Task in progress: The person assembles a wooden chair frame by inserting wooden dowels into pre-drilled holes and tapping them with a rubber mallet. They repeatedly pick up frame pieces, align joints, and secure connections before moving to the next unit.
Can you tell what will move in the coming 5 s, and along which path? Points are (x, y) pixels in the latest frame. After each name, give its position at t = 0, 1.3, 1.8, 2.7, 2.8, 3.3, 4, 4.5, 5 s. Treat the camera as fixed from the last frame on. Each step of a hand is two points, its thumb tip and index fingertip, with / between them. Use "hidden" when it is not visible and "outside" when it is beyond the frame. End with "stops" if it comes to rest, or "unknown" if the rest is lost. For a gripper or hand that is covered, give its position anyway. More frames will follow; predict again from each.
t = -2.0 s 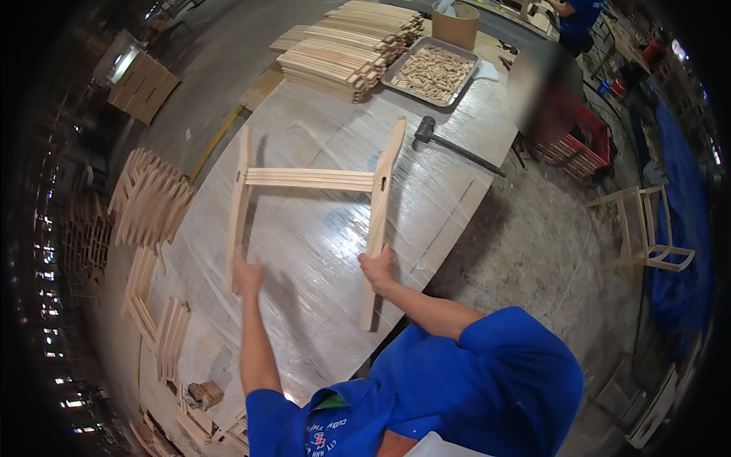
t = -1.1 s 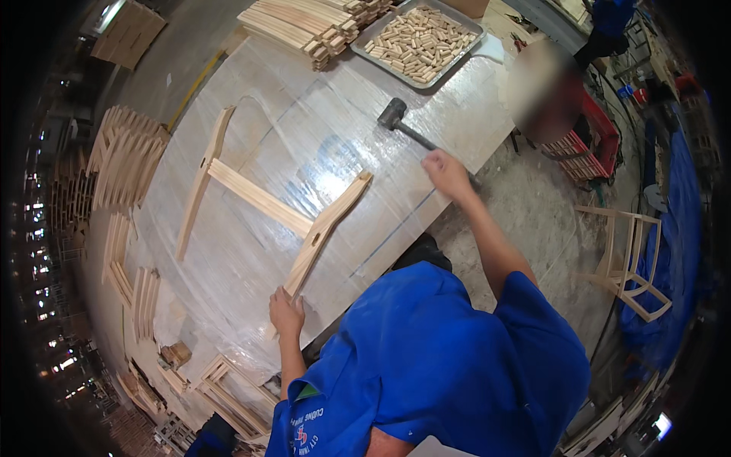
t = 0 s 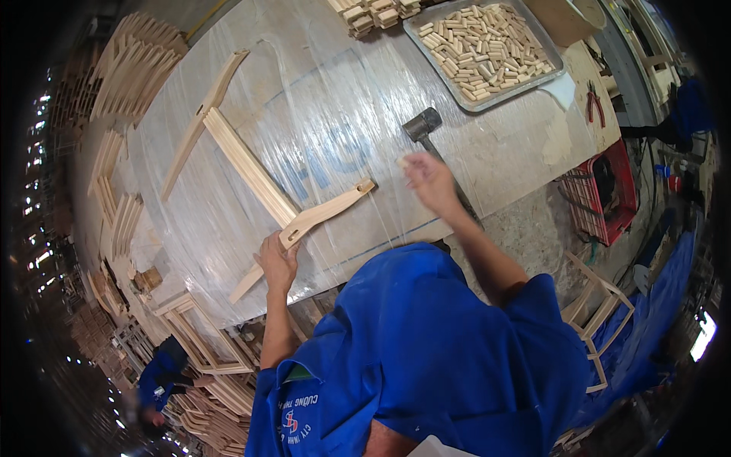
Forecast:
H-shaped wooden chair frame: (250, 167) (252, 165) (254, 165) (256, 155) stops
black rubber mallet: (440, 158) (440, 158) (440, 158) (438, 163) (437, 171) (420, 184) (415, 190) (433, 181) (452, 176)
small wooden dowel: (403, 162) (364, 188) (360, 186) (368, 164) stops
left hand: (295, 245)/(281, 230) (299, 242)/(285, 228) (300, 241)/(287, 227) (318, 220)/(301, 208) (318, 219)/(302, 209) (319, 219)/(304, 216) (316, 220)/(300, 218) stops
right hand: (408, 162)/(406, 157) (379, 187)/(375, 180) (372, 181)/(374, 179) (428, 160)/(436, 154) (421, 153)/(420, 156) (408, 158)/(415, 157) (402, 168)/(412, 166) (422, 166)/(424, 174) (488, 77)/(490, 75)

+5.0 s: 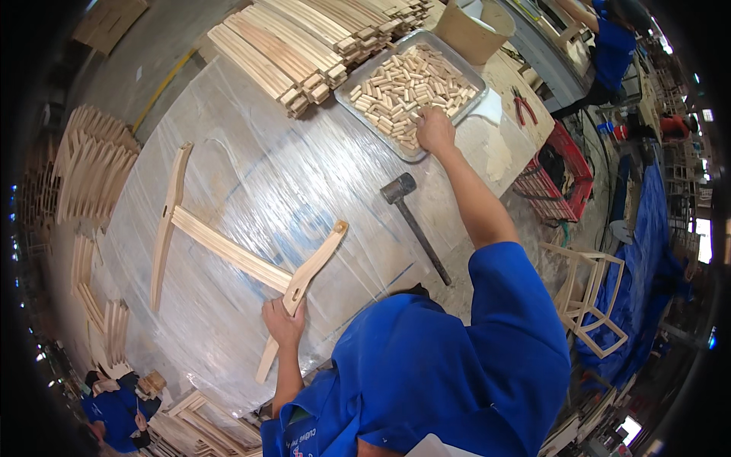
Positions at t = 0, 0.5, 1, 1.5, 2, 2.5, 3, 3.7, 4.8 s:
H-shaped wooden chair frame: (231, 250) (232, 260) (231, 259) (229, 258) (242, 263) (239, 262) (241, 262) (249, 261) (249, 266)
small wooden dowel: hidden hidden hidden hidden (259, 156) (205, 138) (204, 139) (204, 143) (187, 155)
left hand: (302, 300)/(286, 298) (303, 313)/(287, 308) (304, 317)/(286, 309) (245, 296)/(236, 290) (189, 194)/(172, 186) (187, 183)/(176, 177) (190, 181)/(178, 176) (201, 180)/(190, 174) (194, 190)/(181, 182)
right hand: (419, 121)/(420, 118) (417, 119)/(419, 114) (422, 104)/(423, 94) (422, 102)/(428, 102) (267, 158)/(273, 155) (210, 140)/(209, 138) (211, 140)/(208, 137) (211, 137)/(212, 139) (331, 166)/(337, 172)

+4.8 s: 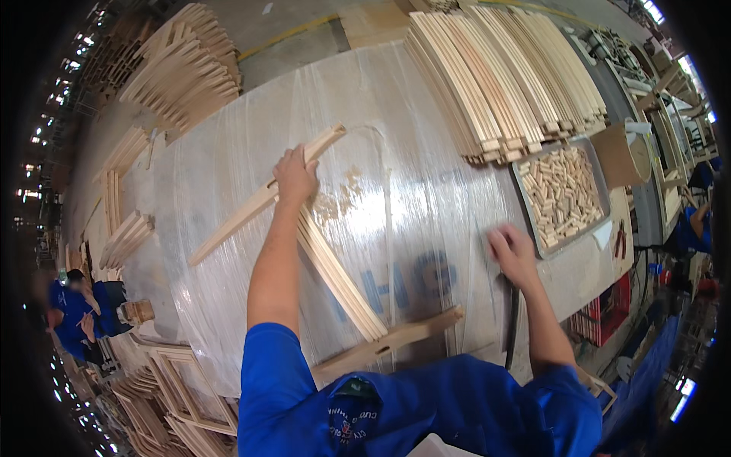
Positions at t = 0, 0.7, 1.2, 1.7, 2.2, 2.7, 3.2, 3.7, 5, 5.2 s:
H-shaped wooden chair frame: (336, 274) (341, 278) (340, 275) (338, 277) (340, 279) (326, 257) (337, 250) stops
black rubber mallet: (514, 303) (507, 241) (376, 151) (370, 152) (487, 246) (517, 274) (517, 274) (517, 274) (515, 335) (516, 361)
grooved wooden rail: hidden hidden hidden hidden hidden (476, 86) (471, 91) (500, 262) (338, 359) (339, 359)
left hand: (313, 163)/(302, 145) (318, 162)/(305, 148) (319, 162)/(307, 148) (315, 164)/(303, 152) (327, 196)/(306, 171) (346, 265)/(320, 262) (366, 253)/(332, 235) (485, 255)/(504, 241) (353, 361)/(338, 330) (354, 361)/(341, 332)
right hand: (490, 234)/(488, 241) (503, 252)/(501, 254) (369, 143)/(372, 142) (363, 146)/(367, 146) (484, 249)/(487, 251) (508, 208)/(519, 199) (470, 160)/(494, 147) (541, 290)/(539, 274) (513, 315)/(510, 323) (519, 338)/(512, 346)

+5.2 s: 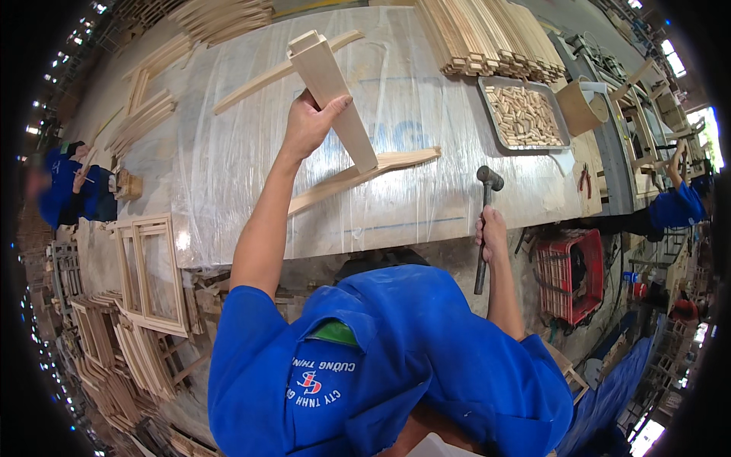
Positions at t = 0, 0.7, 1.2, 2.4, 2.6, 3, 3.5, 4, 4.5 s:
black rubber mallet: (485, 217) (511, 180) (527, 149) (418, 117) (470, 154) (472, 192) (483, 190) stops
grooved wooden rail: (336, 103) (334, 108) (363, 122) (365, 130) (371, 119) (364, 131) (338, 151) (330, 159) (364, 126)
grooved wooden rail: hidden hidden hidden hidden hidden hidden (517, 35) (543, 39) (492, 23)
left hand: (348, 97)/(341, 91) (351, 99)/(346, 91) (381, 129)/(372, 114) (378, 136)/(368, 123) (375, 134)/(367, 122) (365, 141)/(352, 136) (359, 158)/(343, 153) (343, 178)/(334, 163) (393, 54)/(390, 55)
right hand: (487, 205)/(481, 215) (519, 177)/(507, 187) (528, 165)/(527, 145) (451, 144)/(443, 111) (478, 175)/(475, 171) (475, 192)/(478, 194) (528, 64)/(525, 70) (561, 78)/(562, 83) (552, 109)/(554, 105)

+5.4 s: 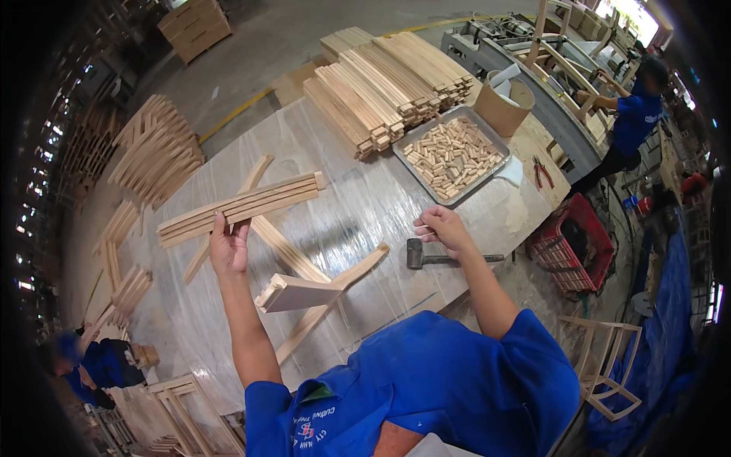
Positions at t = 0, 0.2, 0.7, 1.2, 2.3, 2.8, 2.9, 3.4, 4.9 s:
black rubber mallet: (443, 258) (443, 258) (446, 260) (446, 258) (443, 258) (443, 258) (443, 258) (443, 258) (432, 288)
grooved wooden rail: (241, 208) (235, 209) (227, 203) (213, 195) (385, 89) (386, 83) hidden hidden hidden
grooved wooden rail: hidden hidden hidden hidden (411, 72) (408, 59) (393, 46) outside (182, 291)
left hand: (217, 211)/(224, 205) (216, 210)/(222, 204) (221, 202)/(221, 199) (209, 189)/(212, 187) (374, 58)/(355, 53) (420, 53)/(407, 56) (405, 37)/(400, 43) (294, 0)/outside (153, 297)/(147, 296)
right hand: (422, 214)/(420, 216) (435, 231)/(435, 232) (442, 260)/(448, 255) (447, 255)/(451, 251) (486, 207)/(491, 204) (486, 206)/(491, 203) (485, 206)/(490, 203) (479, 212)/(485, 207) (437, 295)/(441, 299)

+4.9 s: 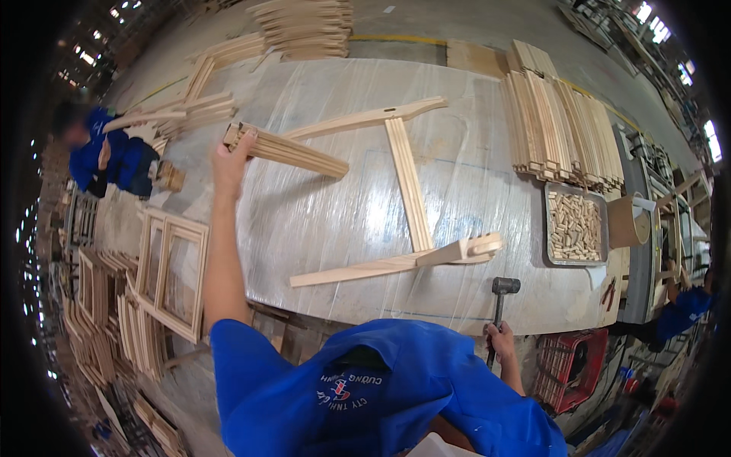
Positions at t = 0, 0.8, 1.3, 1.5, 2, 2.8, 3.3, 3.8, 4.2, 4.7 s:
H-shaped wooden chair frame: (409, 183) (409, 183) (409, 183) (409, 183) (409, 183) (409, 183) (409, 183) (412, 181) (415, 188) (429, 216)
black rubber mallet: (498, 315) (501, 310) (501, 310) (510, 308) outside (423, 11) (541, 277) (557, 305) stops
grooved wooden rail: (453, 251) (453, 251) (453, 251) (453, 251) (453, 251) (453, 251) (453, 251) (453, 251) (458, 201) (477, 120)
grooved wooden rail: (287, 152) (362, 54) (373, 56) (383, 55) (384, 55) (399, 62) (392, 61) (392, 61) (390, 60) (376, 93)
left hand: (251, 135)/(242, 129) (365, 40)/(361, 43) (378, 46)/(373, 46) (391, 48)/(381, 42) (395, 50)/(384, 38) (405, 55)/(394, 41) (398, 163)/(385, 159) (396, 267)/(397, 248) (409, 279)/(398, 263) (441, 311)/(421, 279)
right hand: (490, 322)/(490, 327) (504, 311)/(492, 316) (503, 311)/(493, 315) (509, 310)/(500, 315) (581, 17)/(569, 6) (440, 20)/(444, 20) (538, 289)/(533, 295) (544, 309)/(552, 308) (486, 294)/(492, 285) (416, 218)/(421, 202)

